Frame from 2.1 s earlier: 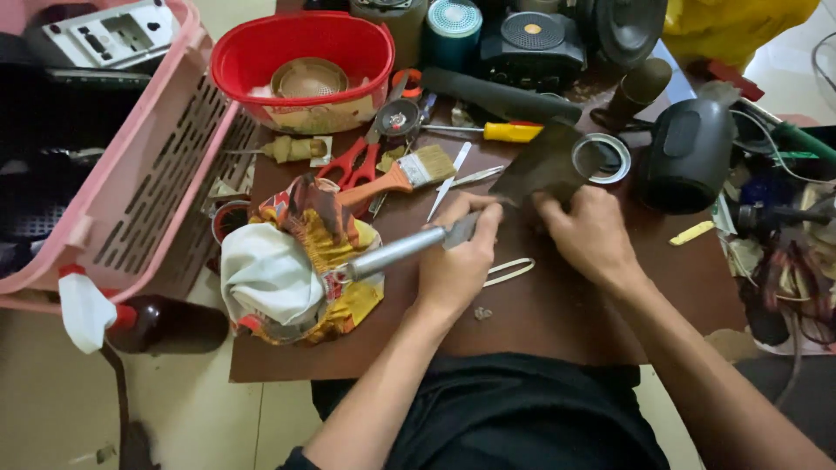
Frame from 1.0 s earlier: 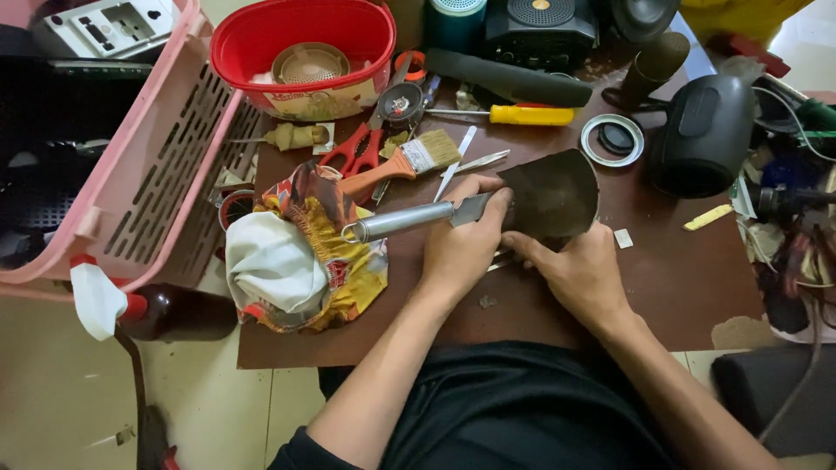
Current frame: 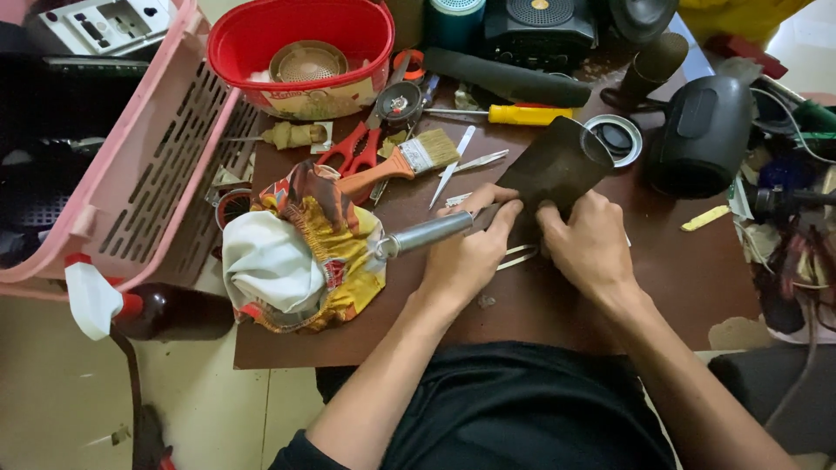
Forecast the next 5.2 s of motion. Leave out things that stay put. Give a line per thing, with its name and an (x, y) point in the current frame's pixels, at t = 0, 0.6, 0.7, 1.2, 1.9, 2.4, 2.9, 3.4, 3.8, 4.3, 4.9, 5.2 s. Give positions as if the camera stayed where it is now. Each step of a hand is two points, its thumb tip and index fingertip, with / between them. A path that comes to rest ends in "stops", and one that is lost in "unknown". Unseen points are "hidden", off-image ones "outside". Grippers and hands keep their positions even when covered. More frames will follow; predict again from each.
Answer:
knife with silver metal handle: (460, 222) (459, 226) (463, 228) (460, 228) (468, 234) (467, 234) (461, 230) (458, 226) (449, 228) (466, 240) (492, 279) (505, 305)
curved black mesh speaker grille: (554, 167) (555, 164) (555, 166) (556, 165) (554, 170) (553, 167) (552, 166) (552, 165) (555, 161) (563, 156) (567, 155) (573, 152)
left hand: (517, 199)/(523, 193) (518, 201)/(525, 196) (515, 200)/(523, 195) (514, 202)/(521, 198) (513, 203)/(521, 201) (513, 204)/(521, 202) (508, 205)/(515, 203) (511, 204)/(517, 205) (512, 200)/(518, 193) (522, 203)/(528, 199) (527, 216)/(541, 205) (543, 235)/(566, 219)
right hand: (546, 208)/(556, 216) (545, 204)/(549, 238) (545, 206)/(548, 231) (548, 208)/(549, 243) (544, 206)/(551, 216) (546, 206)/(553, 222) (545, 207)/(552, 226) (541, 206)/(549, 231) (543, 194)/(551, 204) (549, 192)/(561, 192) (548, 191)/(559, 195) (554, 186)/(571, 213)

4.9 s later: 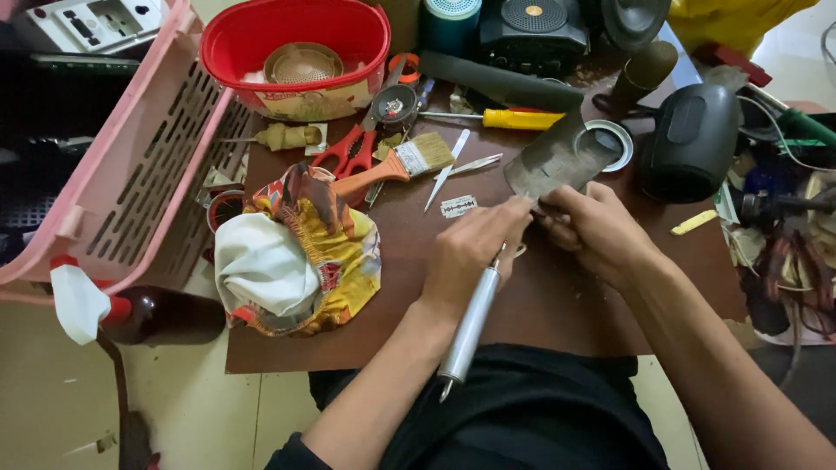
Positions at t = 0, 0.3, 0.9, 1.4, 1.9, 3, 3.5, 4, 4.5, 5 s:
knife with silver metal handle: (487, 282) (500, 307) (510, 312) (455, 267) (450, 239) (466, 235) (455, 223) (461, 227) (455, 220) (456, 232)
curved black mesh speaker grille: (560, 159) (567, 157) (566, 156) (566, 153) (561, 166) (546, 183) (523, 160) (521, 160) (525, 162) (554, 174)
left hand: (522, 219)/(536, 209) (538, 239)/(560, 223) (544, 245)/(567, 224) (509, 201)/(516, 194) (506, 198)/(510, 192) (507, 200)/(513, 201) (499, 194)/(506, 195) (497, 206)/(503, 207) (494, 205)/(500, 207) (499, 199)/(507, 200)
right hand: (542, 195)/(553, 199) (548, 190)/(565, 217) (548, 185)/(567, 211) (544, 184)/(547, 196) (549, 187)/(552, 183) (544, 174)/(549, 191) (524, 167)/(537, 172) (520, 170)/(535, 172) (524, 167)/(537, 178) (535, 173)/(539, 173)

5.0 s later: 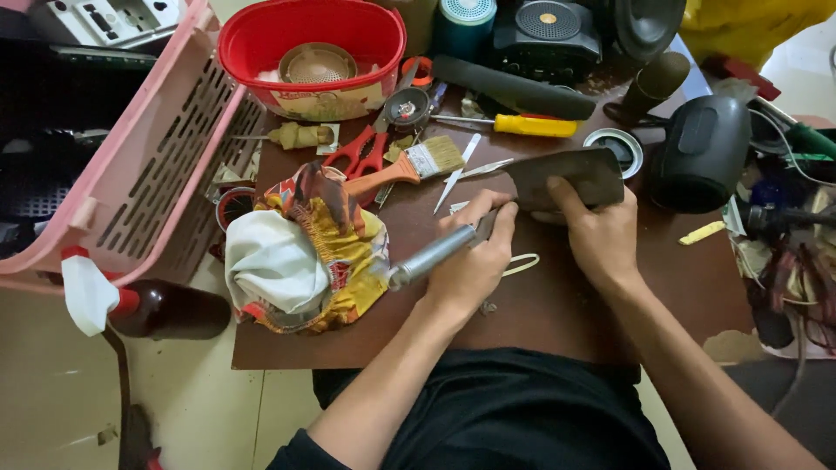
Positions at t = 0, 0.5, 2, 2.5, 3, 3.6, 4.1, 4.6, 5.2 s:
knife with silver metal handle: (465, 235) (463, 240) (456, 235) (462, 239) (459, 243) (453, 239) (450, 237) (428, 234) (440, 229)
curved black mesh speaker grille: (564, 180) (563, 187) (564, 183) (567, 182) (568, 177) (573, 177) (575, 174) (554, 175) (544, 192)
left hand: (509, 204)/(517, 205) (505, 202)/(515, 202) (504, 200)/(514, 204) (508, 202)/(518, 203) (506, 201)/(515, 203) (508, 204)/(517, 204) (510, 200)/(518, 197) (499, 197)/(497, 191) (515, 205)/(512, 202)
right hand: (545, 178)/(549, 179) (539, 181)/(547, 185) (540, 179)/(547, 182) (545, 174)/(551, 180) (557, 179)/(562, 181) (560, 176)/(564, 181) (567, 176)/(568, 176) (554, 180)/(554, 186) (564, 203)/(556, 208)

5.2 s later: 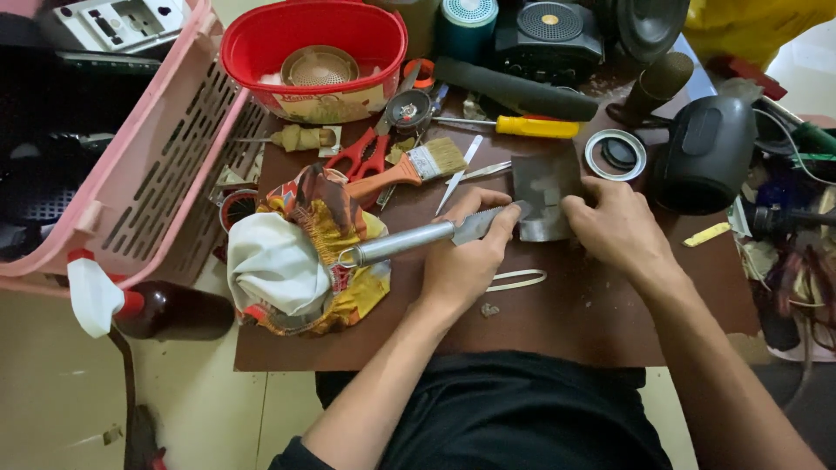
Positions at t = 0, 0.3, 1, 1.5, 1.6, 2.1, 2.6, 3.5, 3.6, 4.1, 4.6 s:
knife with silver metal handle: (441, 231) (424, 231) (395, 221) (412, 223) (413, 220) (433, 249) (412, 246) (412, 232) stops
curved black mesh speaker grille: (546, 193) (548, 185) (552, 187) (550, 187) (548, 186) (544, 196) (529, 211) stops
left hand: (517, 207)/(514, 203) (506, 189)/(498, 187) (504, 195)/(496, 202) (451, 217)/(434, 196) (440, 208)/(431, 186) (498, 212)/(484, 216) (493, 211)/(473, 218) stops
right hand: (566, 205)/(558, 209) (562, 207)/(579, 176) (565, 205)/(571, 185) (585, 181)/(580, 168) (583, 178)/(578, 168) (568, 192)/(563, 184) (551, 196)/(552, 202) stops

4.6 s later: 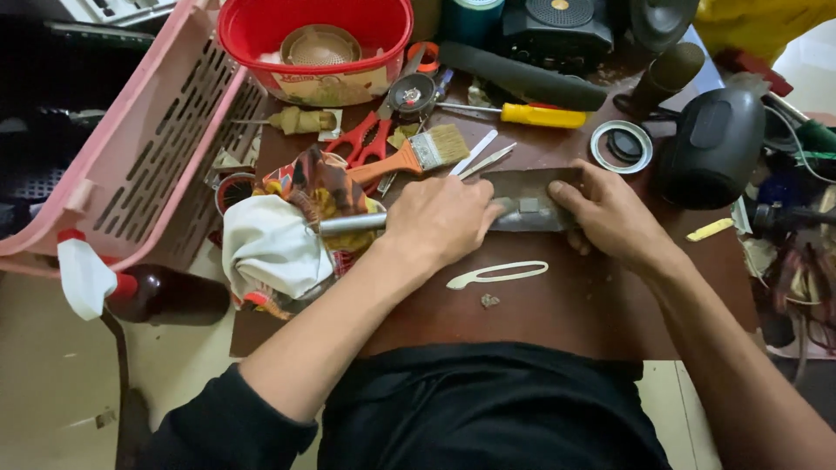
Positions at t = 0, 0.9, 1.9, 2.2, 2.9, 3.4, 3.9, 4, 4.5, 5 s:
knife with silver metal handle: (414, 217) (427, 255) (419, 243) (421, 243) (419, 242) (421, 243) (424, 248) (409, 232) (412, 234) (426, 251)
left hand: (495, 205)/(478, 205) (512, 216)/(484, 201) (496, 205)/(475, 203) (498, 206)/(476, 202) (504, 218)/(481, 217) (503, 215)/(486, 206) (506, 219)/(486, 215) (491, 200)/(472, 198) (497, 204)/(476, 198) (506, 207)/(483, 211)
right hand: (555, 188)/(550, 194) (551, 208)/(561, 200) stops

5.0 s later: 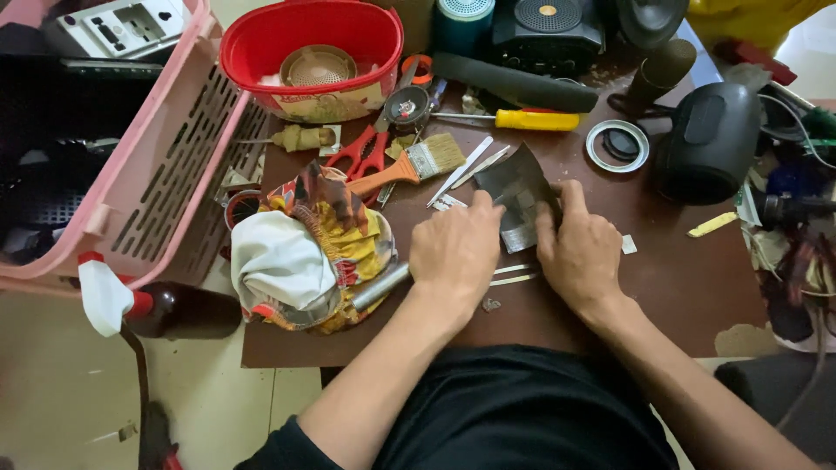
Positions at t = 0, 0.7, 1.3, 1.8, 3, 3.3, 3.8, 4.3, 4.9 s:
knife with silver metal handle: (426, 258) (424, 255) (425, 261) (426, 260) (424, 252) (428, 260) (424, 252) (390, 220) (385, 223)
curved black mesh speaker grille: (520, 196) (521, 196) (520, 196) (520, 195) (519, 195) (519, 195) (519, 195) (548, 188) (536, 194)
left hand: (501, 212)/(480, 216) (500, 222)/(483, 220) (503, 223)/(484, 221) (504, 224)/(485, 220) (503, 212)/(483, 209) (506, 225)/(489, 221) (502, 217)/(485, 215) (427, 186)/(419, 175) (459, 206)/(458, 196)
right hand: (542, 210)/(552, 196) (546, 210)/(557, 192) (542, 209)/(553, 196) (544, 208)/(556, 194) (542, 208)/(555, 196) (543, 209)/(554, 195) (543, 209)/(554, 195) (573, 191)/(582, 172) (572, 187)/(571, 177)

